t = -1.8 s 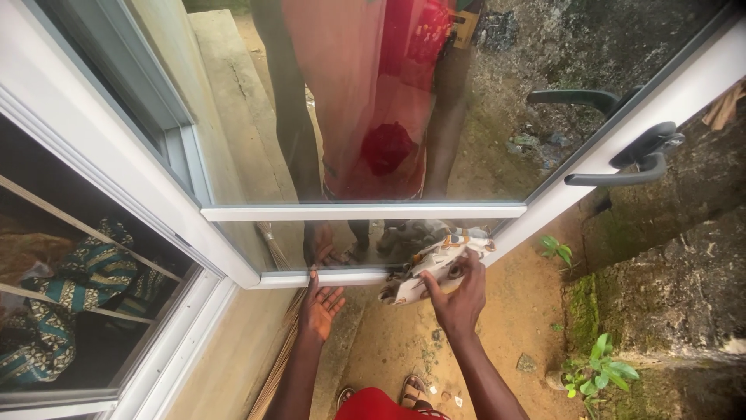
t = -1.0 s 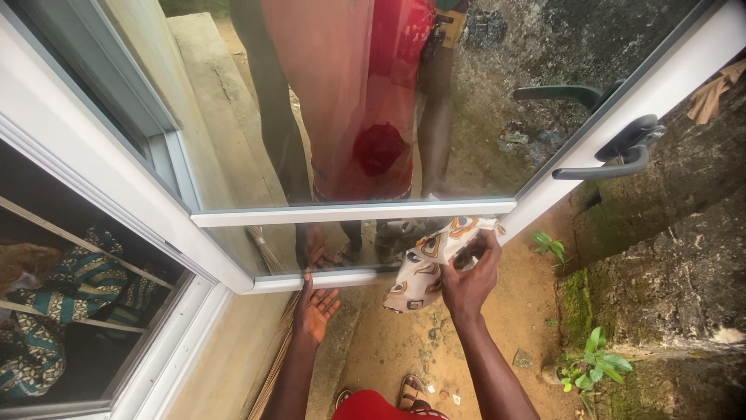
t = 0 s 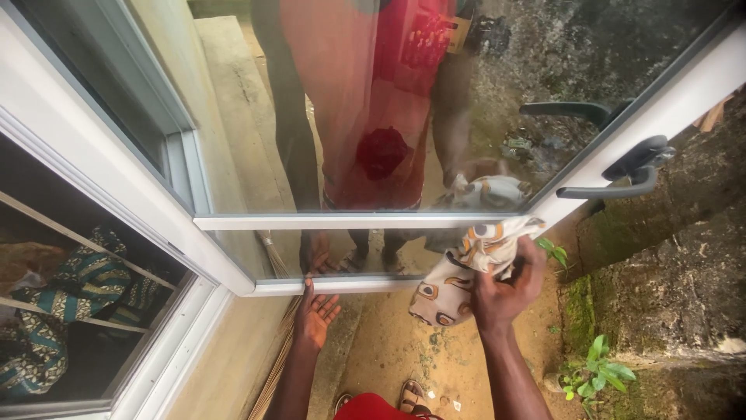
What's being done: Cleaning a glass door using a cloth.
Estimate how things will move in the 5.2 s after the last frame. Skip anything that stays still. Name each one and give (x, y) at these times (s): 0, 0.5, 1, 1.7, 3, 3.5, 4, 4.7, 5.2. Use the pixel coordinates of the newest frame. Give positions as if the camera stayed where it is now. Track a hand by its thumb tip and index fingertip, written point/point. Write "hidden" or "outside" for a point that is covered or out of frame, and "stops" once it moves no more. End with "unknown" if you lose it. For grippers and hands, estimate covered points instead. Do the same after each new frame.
patterned cream cloth: (469, 264) (461, 259) (436, 262) (389, 263) (314, 272) (274, 280) (241, 285) (218, 283) (240, 286)
right hand: (480, 245)/(509, 236) (480, 248)/(492, 220) (454, 247)/(461, 220) (401, 254)/(409, 220) (316, 261)/(314, 218) (278, 260)/(265, 218) (235, 260)/(216, 219) (221, 274)/(197, 236) (256, 287)/(230, 253)

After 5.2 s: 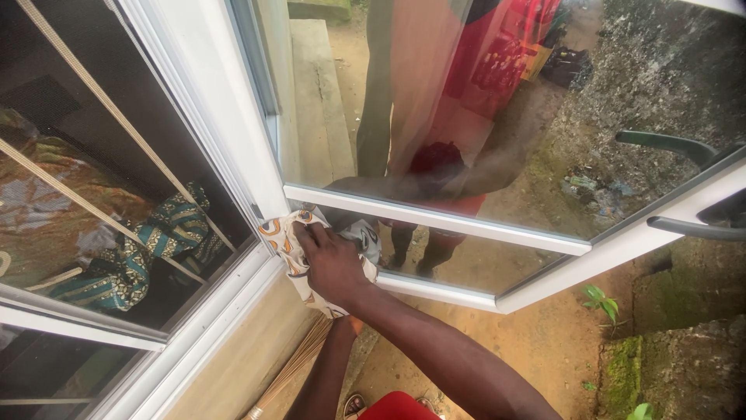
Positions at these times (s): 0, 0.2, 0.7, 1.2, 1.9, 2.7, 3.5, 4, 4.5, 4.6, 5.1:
patterned cream cloth: (301, 257) (304, 265) (319, 278) (331, 275) (369, 263) (371, 290) (377, 275) (395, 261) (382, 259) (372, 258) (370, 275)
left hand: (350, 281)/(359, 272) (348, 282)/(359, 270) (363, 285)/(352, 269) (372, 284)/(361, 265) (350, 283)/(356, 273) (356, 280)/(371, 280) (367, 267)/(386, 269) (368, 270)/(387, 273) (355, 276)/(367, 282) (355, 274)/(370, 274) (347, 269)/(367, 266)
right hand: (314, 261)/(299, 225) (316, 270)/(303, 236) (323, 295)/(316, 255) (341, 283)/(329, 254) (379, 263)/(375, 231) (378, 292)/(370, 263) (367, 327)/(371, 269) (403, 288)/(399, 254) (390, 287)/(390, 242) (378, 296)/(374, 245) (377, 303)/(369, 266)

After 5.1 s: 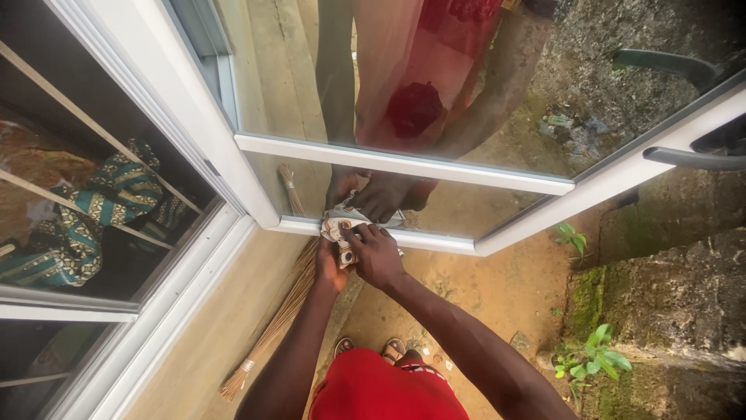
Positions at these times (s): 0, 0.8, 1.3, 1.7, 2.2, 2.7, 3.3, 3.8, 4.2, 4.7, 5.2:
patterned cream cloth: (345, 233) (407, 208) (375, 222) (380, 235) (426, 218) (445, 221) (410, 238) (433, 242) (461, 244) (501, 232) (528, 238)
left hand: (322, 229)/(343, 225) (316, 231)/(344, 235) (316, 231)/(344, 233) (316, 232)/(345, 234) (322, 233)/(346, 235) (352, 236)/(365, 238) stops
right hand: (354, 261)/(343, 225) (403, 232)/(425, 187) (380, 250)/(381, 212) (390, 255)/(382, 228) (425, 249)/(438, 215) (439, 243)/(460, 206) (412, 261)/(419, 230) (433, 262)/(445, 236) (462, 262)/(474, 238) (502, 248)/(526, 221) (526, 250)/(550, 237)

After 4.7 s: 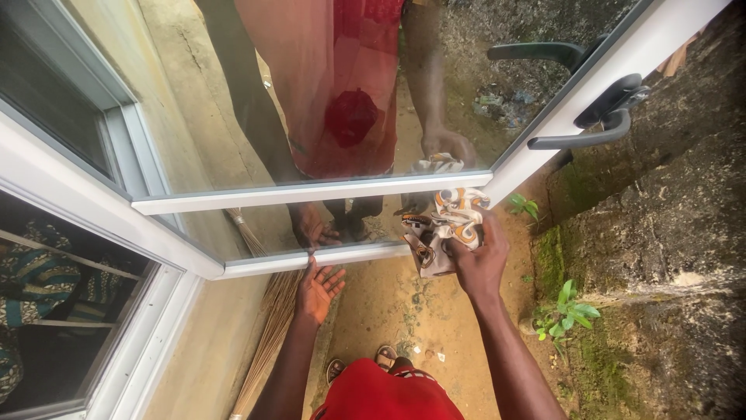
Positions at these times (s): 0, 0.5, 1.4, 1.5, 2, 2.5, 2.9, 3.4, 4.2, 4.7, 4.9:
patterned cream cloth: (446, 226) (473, 225) (420, 253) (418, 253) (410, 261) (402, 273) (394, 280) (392, 284) (396, 269) (414, 257) (416, 257)
left hand: (310, 261)/(325, 259) (311, 260)/(326, 258) (313, 261)/(327, 260) (313, 260)/(327, 260) (309, 262)/(321, 260) (312, 265)/(319, 263) (313, 265)/(324, 263) (316, 265)/(323, 264) (300, 265)/(302, 264) (266, 261)/(273, 259) (269, 260)/(277, 258)
right hand: (452, 241)/(467, 211) (474, 238)/(493, 220) (420, 268)/(435, 241) (419, 268)/(435, 240) (413, 277)/(424, 247) (411, 289)/(412, 250) (402, 290)/(398, 254) (400, 291)/(392, 257) (397, 290)/(405, 250) (409, 268)/(425, 244) (406, 267)/(424, 249)

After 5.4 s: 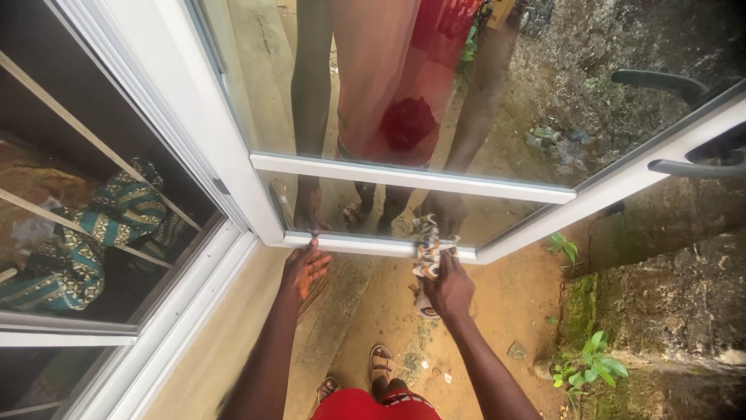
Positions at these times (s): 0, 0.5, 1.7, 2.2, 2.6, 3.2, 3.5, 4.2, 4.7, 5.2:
patterned cream cloth: (429, 266) (359, 259) (290, 256) (278, 234) (295, 225) (389, 229) (412, 232) (432, 236) (425, 235) (398, 233)
left hand: (313, 241)/(316, 244) (309, 244)/(313, 247) (283, 249)/(294, 246) (278, 246)/(291, 240) (281, 246)/(291, 242) (310, 245)/(325, 245) (324, 245)/(342, 246) (344, 246)/(357, 249) stops
right hand: (418, 274)/(441, 254) (363, 280)/(368, 247) (293, 274)/(285, 235) (285, 256)/(279, 205) (304, 249)/(306, 193) (393, 250)/(409, 205) (411, 257)/(434, 213) (429, 259)/(453, 218) (418, 255)/(449, 215) (401, 255)/(415, 215)

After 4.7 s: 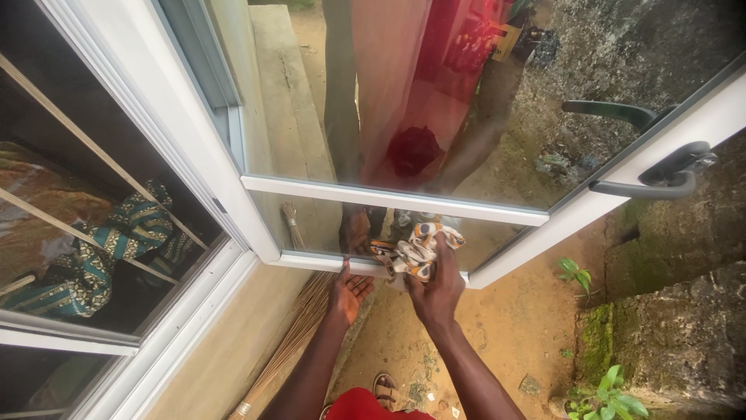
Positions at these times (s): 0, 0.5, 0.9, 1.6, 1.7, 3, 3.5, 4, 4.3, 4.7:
patterned cream cloth: (416, 252) (388, 249) (442, 253) (461, 251) (457, 249) (456, 279) (438, 280) (401, 275) (382, 272) (357, 270)
left hand: (345, 263)/(359, 265) (350, 266)/(360, 266) (360, 267)/(369, 268) (366, 266)/(371, 267) (367, 266)/(371, 267) (370, 267)/(373, 266) (364, 265)/(368, 266) (354, 265)/(363, 267) (348, 263)/(358, 266) (334, 261)/(346, 264)
right hand: (410, 272)/(439, 233) (392, 271)/(404, 232) (435, 269)/(459, 238) (451, 269)/(481, 233) (446, 267)/(477, 232) (449, 296)/(476, 268) (432, 296)/(454, 268) (400, 294)/(414, 263) (383, 295)/(393, 259) (361, 291)/(369, 256)

